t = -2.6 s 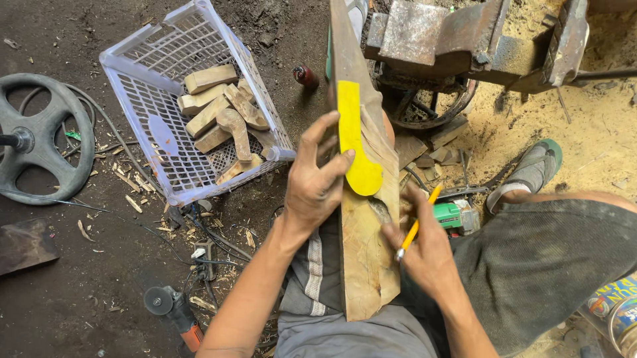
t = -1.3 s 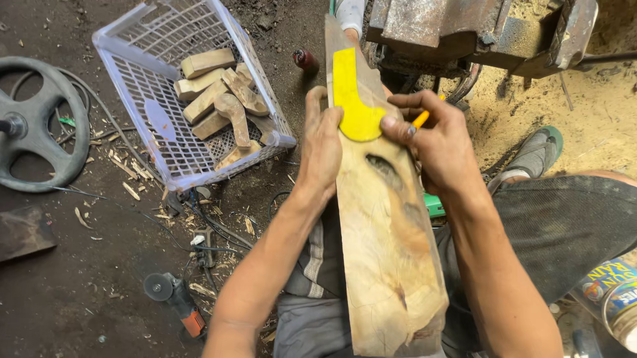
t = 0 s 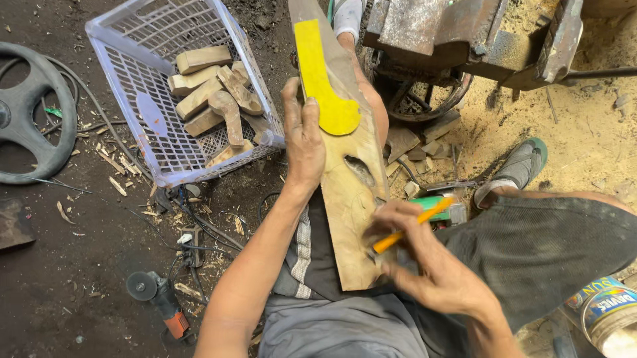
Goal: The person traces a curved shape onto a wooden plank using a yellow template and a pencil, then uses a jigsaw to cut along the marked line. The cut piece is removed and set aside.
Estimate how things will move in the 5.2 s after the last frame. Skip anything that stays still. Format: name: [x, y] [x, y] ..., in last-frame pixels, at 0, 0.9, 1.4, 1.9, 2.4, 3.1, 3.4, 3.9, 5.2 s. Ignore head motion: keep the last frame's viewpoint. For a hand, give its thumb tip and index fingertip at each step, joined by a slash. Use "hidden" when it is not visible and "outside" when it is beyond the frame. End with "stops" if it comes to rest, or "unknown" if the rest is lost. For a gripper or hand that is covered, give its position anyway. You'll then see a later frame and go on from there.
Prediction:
yellow curved template: [320, 85] [329, 91] [325, 93] [330, 91] [322, 92] [320, 100] [320, 99] [328, 101] [338, 104]
yellow pencil: [413, 225] [367, 182] [370, 191] [371, 184] [371, 190] [371, 188] [371, 187] [399, 189] [390, 109]
left hand: [311, 103]/[305, 79] [318, 109]/[310, 84] [315, 109]/[313, 86] [321, 114]/[308, 79] [332, 104]/[308, 75] [327, 113]/[305, 83] [328, 111]/[310, 87] [333, 112]/[317, 86] [336, 122]/[323, 86]
right hand: [380, 261]/[381, 220] [366, 195]/[373, 193] [368, 194]/[377, 194] [365, 191]/[375, 189] [364, 194]/[374, 192] [364, 191]/[374, 191] [365, 192]/[374, 190] [404, 215]/[396, 178] [356, 161]/[374, 120]

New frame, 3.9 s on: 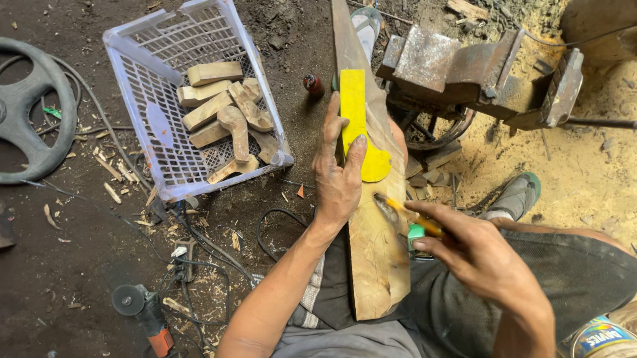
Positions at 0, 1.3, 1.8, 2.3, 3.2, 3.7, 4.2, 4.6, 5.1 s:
yellow curved template: [356, 129] [365, 133] [363, 134] [365, 139] [360, 136] [357, 136] [358, 137] [364, 141] [365, 141]
yellow pencil: [416, 218] [416, 142] [411, 143] [503, 127] [427, 177] [446, 196] [432, 225] [383, 234] [438, 184]
left hand: [360, 140]/[348, 115] [361, 149]/[353, 114] [360, 148]/[345, 108] [367, 155]/[341, 108] [363, 150]/[335, 104] [361, 150]/[335, 103] [362, 153]/[335, 106] [368, 154]/[344, 106] [367, 155]/[343, 100]
right hand: [420, 245]/[414, 207] [378, 189]/[400, 151] [376, 191]/[397, 154] [446, 155]/[492, 119] [408, 159]/[407, 155] [428, 178]/[427, 175] [414, 204]/[411, 200] [372, 212]/[371, 202] [402, 197]/[421, 167]

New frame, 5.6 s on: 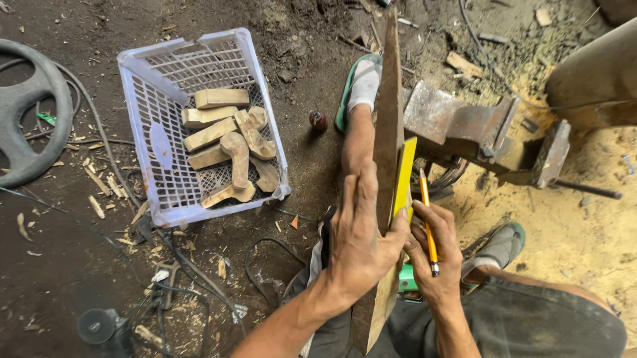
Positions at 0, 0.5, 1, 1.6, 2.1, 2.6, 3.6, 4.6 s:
wooden plank: [388, 199] [378, 216] [379, 217] [377, 216] [374, 219] [374, 218] [373, 219] [369, 219]
yellow curved template: [404, 184] [388, 191] [386, 193] [376, 188] [361, 180] [360, 180] [359, 180] [354, 178]
yellow pencil: [429, 221] [425, 224] [426, 225] [421, 224] [426, 222] [413, 224] [374, 275] [455, 265]
left hand: [401, 216]/[365, 160] [388, 211]/[354, 160] [386, 211]/[353, 161] [378, 206]/[345, 157] [366, 195]/[341, 137] [364, 195]/[343, 139] [360, 195]/[342, 141] [356, 194]/[339, 139]
right hand: [403, 237]/[419, 204] [395, 239]/[413, 207] [394, 240]/[414, 208] [386, 239]/[409, 207] [397, 231]/[415, 205] [382, 233]/[401, 206] [365, 265]/[369, 255] [440, 247]/[436, 241]

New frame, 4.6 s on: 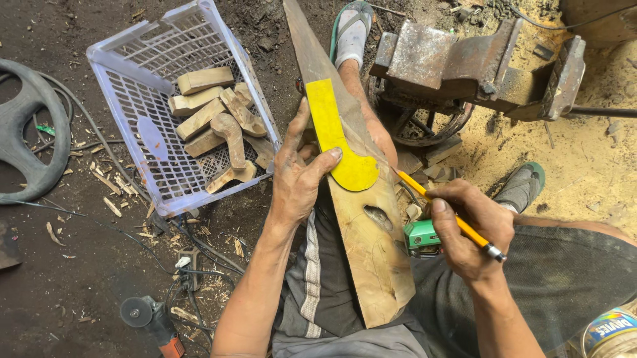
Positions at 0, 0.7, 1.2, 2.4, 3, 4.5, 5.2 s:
wooden plank: [354, 181] [356, 180] [356, 179] [364, 169] [362, 169] [540, 162] [518, 130]
yellow curved template: [332, 139] [331, 141] [334, 141] [347, 149] [349, 152] [388, 171] [388, 171]
yellow pencil: [450, 215] [421, 162] [428, 144] outside outside outside [563, 202]
left hand: [336, 156]/[309, 99] [335, 156]/[307, 101] [338, 155]/[310, 100] [343, 152]/[319, 99] [344, 154]/[323, 104] [454, 191]/[438, 187] [510, 162]/[487, 160]
right hand: [432, 198]/[427, 192] [408, 171]/[404, 164] [414, 154]/[411, 148] [386, 53]/[383, 62] [361, 34]/[361, 46] [540, 227]/[517, 215] [491, 216]/[508, 212]

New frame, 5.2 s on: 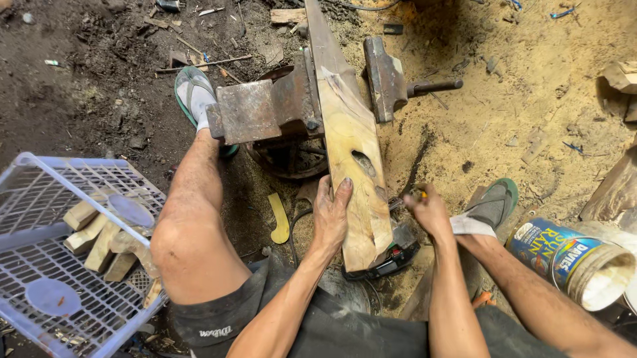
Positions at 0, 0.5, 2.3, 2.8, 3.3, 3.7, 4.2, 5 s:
wooden plank: [350, 139] [352, 143] [353, 151] [348, 150] [353, 153] [355, 150] stops
metal vise handle bar: [436, 87] [434, 94] hidden [406, 108] [406, 106] [411, 98] [406, 99] [395, 94]
left hand: [349, 181]/[346, 173] [352, 185]/[347, 179] [348, 187]/[345, 181] [344, 188]/[344, 183] [318, 194]/[343, 191] [354, 202]/[338, 190] [354, 197]/[342, 187] [366, 198]/[338, 185]
right hand: [401, 198]/[420, 181] [396, 121]/[404, 98] unknown

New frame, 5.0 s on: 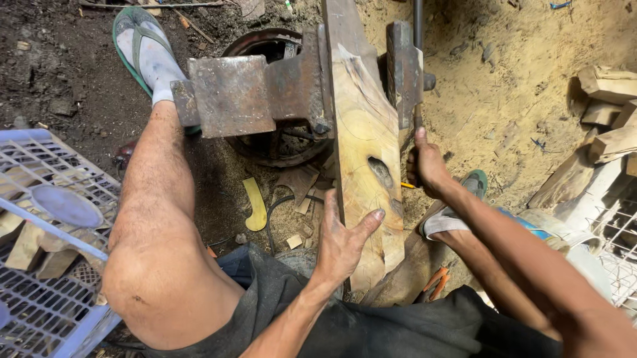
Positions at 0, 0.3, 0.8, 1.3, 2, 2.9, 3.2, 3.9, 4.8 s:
wooden plank: [365, 139] [357, 131] [344, 110] [373, 138] stops
green and black jigsaw: [395, 234] [395, 234] [395, 234] [395, 234] [395, 234] [395, 234] [395, 234] [395, 234] [529, 220]
metal vise handle bar: [418, 75] [422, 80] [443, 62] [431, 93] [449, 80] [474, 50] [495, 36] [440, 71] [440, 71]
left hand: [381, 213]/[342, 186] [373, 205]/[339, 181] [370, 224]/[352, 199] [366, 214]/[344, 198] outside/[403, 21] [430, 33]/[410, 37] [426, 31]/[400, 44] [358, 175]/[323, 153] [355, 211]/[344, 179]
right hand: [426, 125]/[422, 157] [429, 119]/[424, 150] [433, 130]/[423, 151] [432, 134]/[415, 134] [501, 144]/[488, 124] [493, 16]/[503, 38] outside [418, 200]/[417, 201] [510, 209]/[519, 194]

